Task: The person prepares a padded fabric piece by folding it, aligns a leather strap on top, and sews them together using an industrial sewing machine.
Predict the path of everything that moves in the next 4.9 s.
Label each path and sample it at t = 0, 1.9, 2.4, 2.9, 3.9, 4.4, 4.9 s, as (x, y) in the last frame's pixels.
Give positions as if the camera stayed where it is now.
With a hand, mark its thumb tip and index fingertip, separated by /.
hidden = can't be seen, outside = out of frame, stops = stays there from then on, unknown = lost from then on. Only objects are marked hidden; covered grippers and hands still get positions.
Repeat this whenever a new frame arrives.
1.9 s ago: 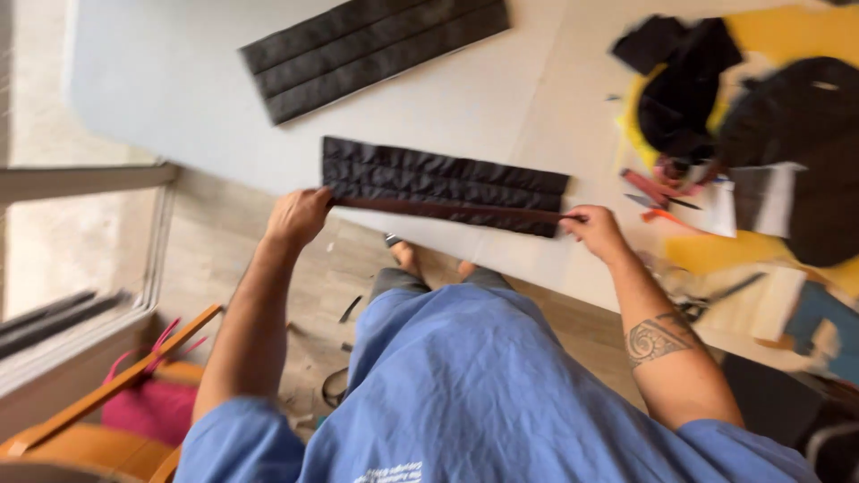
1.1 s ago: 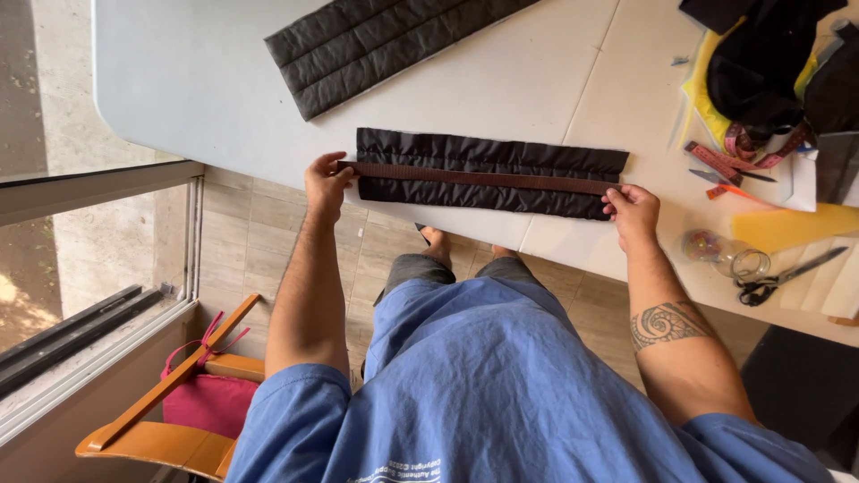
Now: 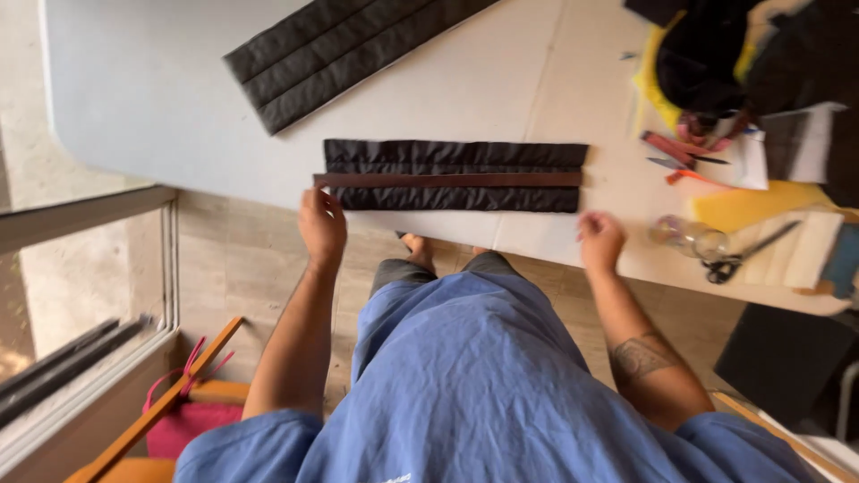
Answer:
black quilted padded fabric panel: (454, 174) (318, 449) (303, 477) outside outside (382, 415) (459, 350)
brown strap: (450, 180) (347, 481) hidden hidden outside hidden hidden
black bag with yellow lining: hidden outside outside outside outside outside (390, 140)
left hand: (330, 199)/(326, 185) outside outside outside outside outside (425, 280)/(431, 275)

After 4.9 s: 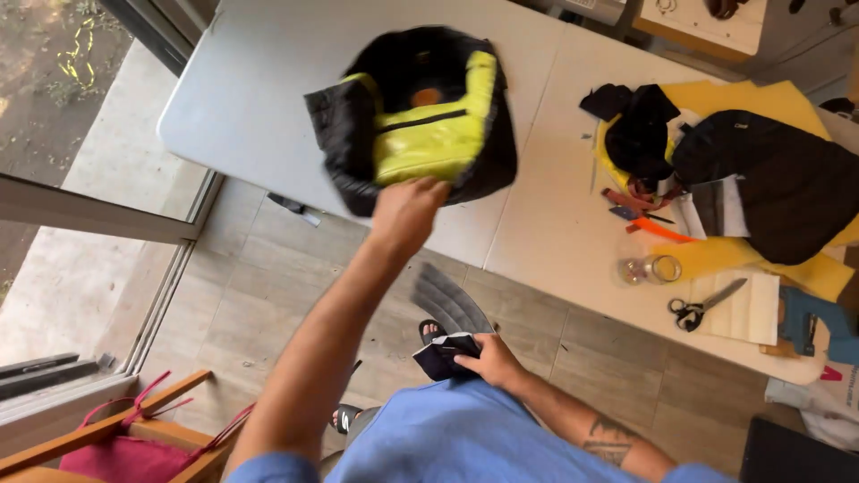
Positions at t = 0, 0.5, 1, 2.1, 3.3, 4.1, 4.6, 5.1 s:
black quilted padded fabric panel: (450, 338) (439, 333) (309, 385) outside outside stops
brown strap: hidden hidden (319, 387) outside outside stops
black bag with yellow lining: (423, 121) (533, 152) (533, 152) hidden hidden hidden hidden hidden
wooden chair with red cushion: (114, 453) (114, 453) (114, 453) (114, 453) outside outside outside outside
left hand: (437, 198)/(443, 194) (392, 297)/(406, 289) (347, 415)/(331, 415) outside outside outside outside (244, 482)/(241, 482)
right hand: (455, 359)/(465, 354) (442, 339)/(442, 327) (264, 417)/(258, 404) outside (99, 440)/(97, 438) unknown

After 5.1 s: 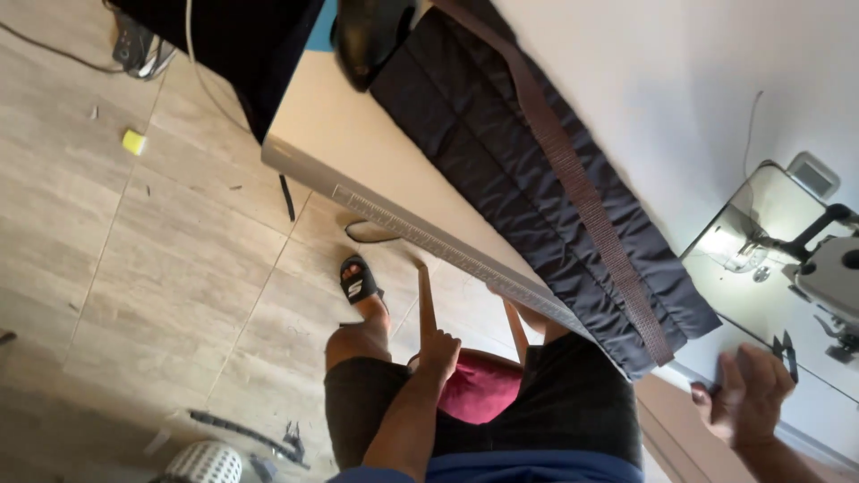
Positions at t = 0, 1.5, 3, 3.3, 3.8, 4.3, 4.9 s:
black quilted padded fabric panel: (544, 188) (544, 188) (544, 188) (544, 188) (575, 243) (666, 316) (666, 316)
brown strap: (570, 174) (570, 174) (570, 174) (570, 174) (598, 248) (697, 316) (697, 316)
wooden chair with red cushion: (476, 389) (599, 386) stops
left hand: (447, 355)/(452, 350) (681, 384)/(690, 376) (715, 155)/(750, 145) (689, 313)/(722, 309) (665, 356)/(711, 315) (711, 279)/(710, 275) (711, 278)/(700, 286)
right hand: (698, 388)/(724, 357) (714, 421)/(745, 401) (703, 416)/(743, 396) (702, 413)/(736, 395) (688, 388)/(724, 364) (691, 372)/(731, 347) (680, 334)/(725, 300)

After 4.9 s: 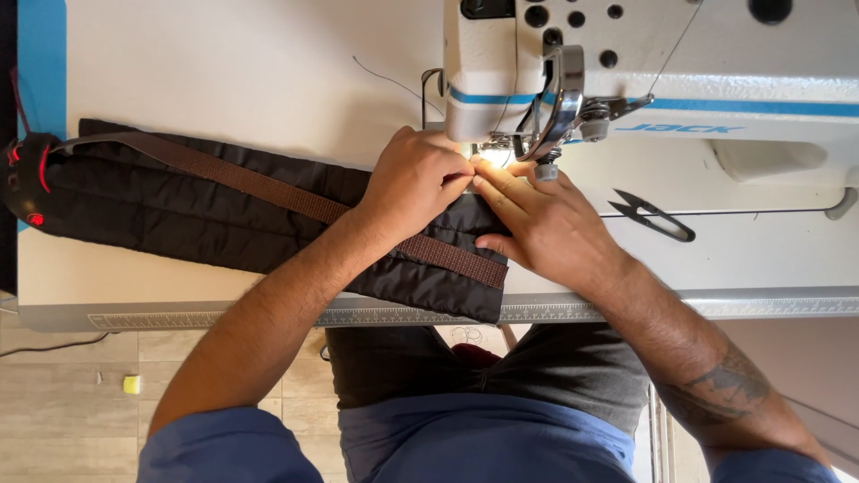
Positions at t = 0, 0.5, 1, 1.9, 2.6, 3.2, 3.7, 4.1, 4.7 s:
left hand: (464, 171)/(460, 184) (463, 171)/(460, 183) (463, 195)/(443, 181) (442, 101)/(436, 41) (465, 243)/(476, 204) (465, 228)/(461, 213) (466, 230)/(461, 203) (465, 222)/(459, 201) (453, 229)/(474, 196)
right hand: (474, 241)/(473, 179) (474, 241)/(474, 181) (471, 247)/(475, 177) (482, 231)/(491, 181) (512, 235)/(503, 220) (517, 227)/(508, 215) (504, 255)/(501, 244) (501, 267)/(497, 248) (498, 267)/(487, 246)

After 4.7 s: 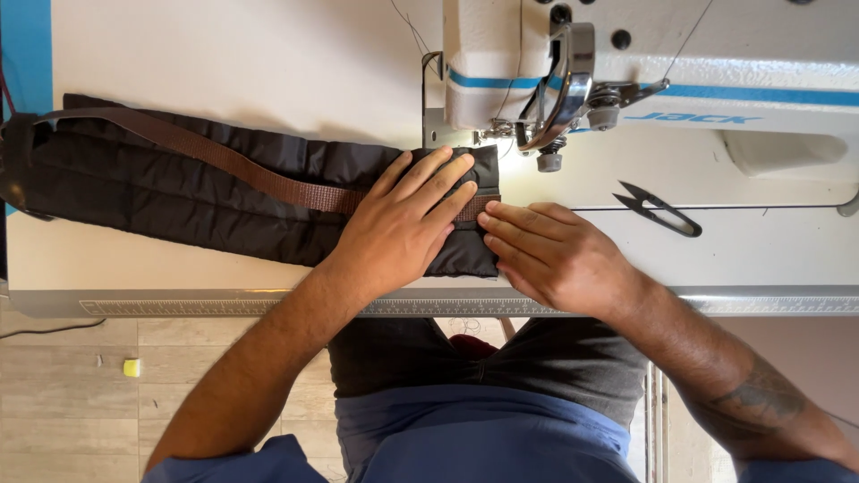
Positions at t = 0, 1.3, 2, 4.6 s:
black quilted padded fabric panel: (266, 196) (249, 156) (254, 143) (232, 161)
brown strap: (268, 181) (256, 144) (261, 132) (230, 149)
left hand: (451, 220)/(473, 185) (455, 161)/(457, 114) (450, 140)/(448, 123) (467, 211)/(472, 171)
right hand: (496, 260)/(486, 237) (484, 220)/(475, 185) (485, 226)/(477, 193) (773, 237)/(796, 200)

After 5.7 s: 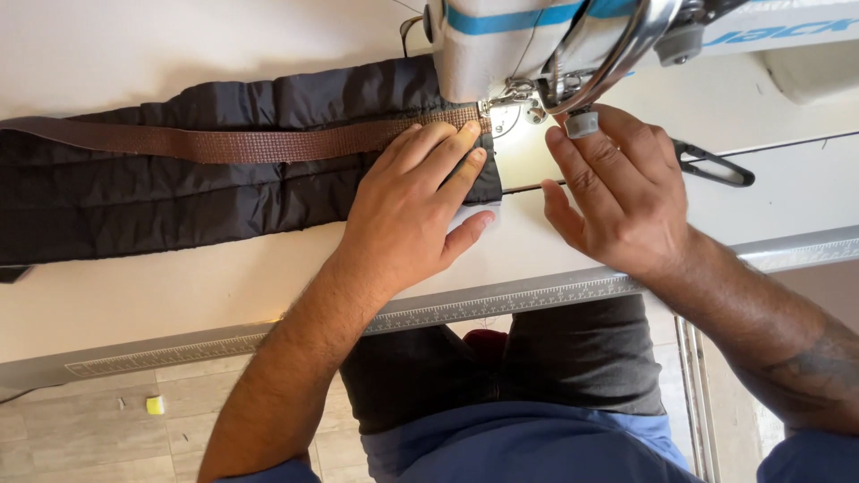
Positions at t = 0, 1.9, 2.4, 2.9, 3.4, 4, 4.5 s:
black quilted padded fabric panel: (228, 164) (202, 142) (235, 217) (204, 328) (190, 326) (171, 317) (188, 328)
brown strap: (231, 146) (208, 117) (229, 230) (191, 361) (190, 359) (178, 370) (178, 360)
black thread snips: (705, 161) (705, 161) (705, 161) (705, 161) (657, 172) (455, 223) (487, 250)
left hand: (493, 209)/(480, 152) (469, 116)/(458, 36) (458, 172)/(425, 94) (398, 243)/(352, 173) (368, 214)/(339, 195) (361, 220)/(349, 234) (431, 253)/(433, 156)

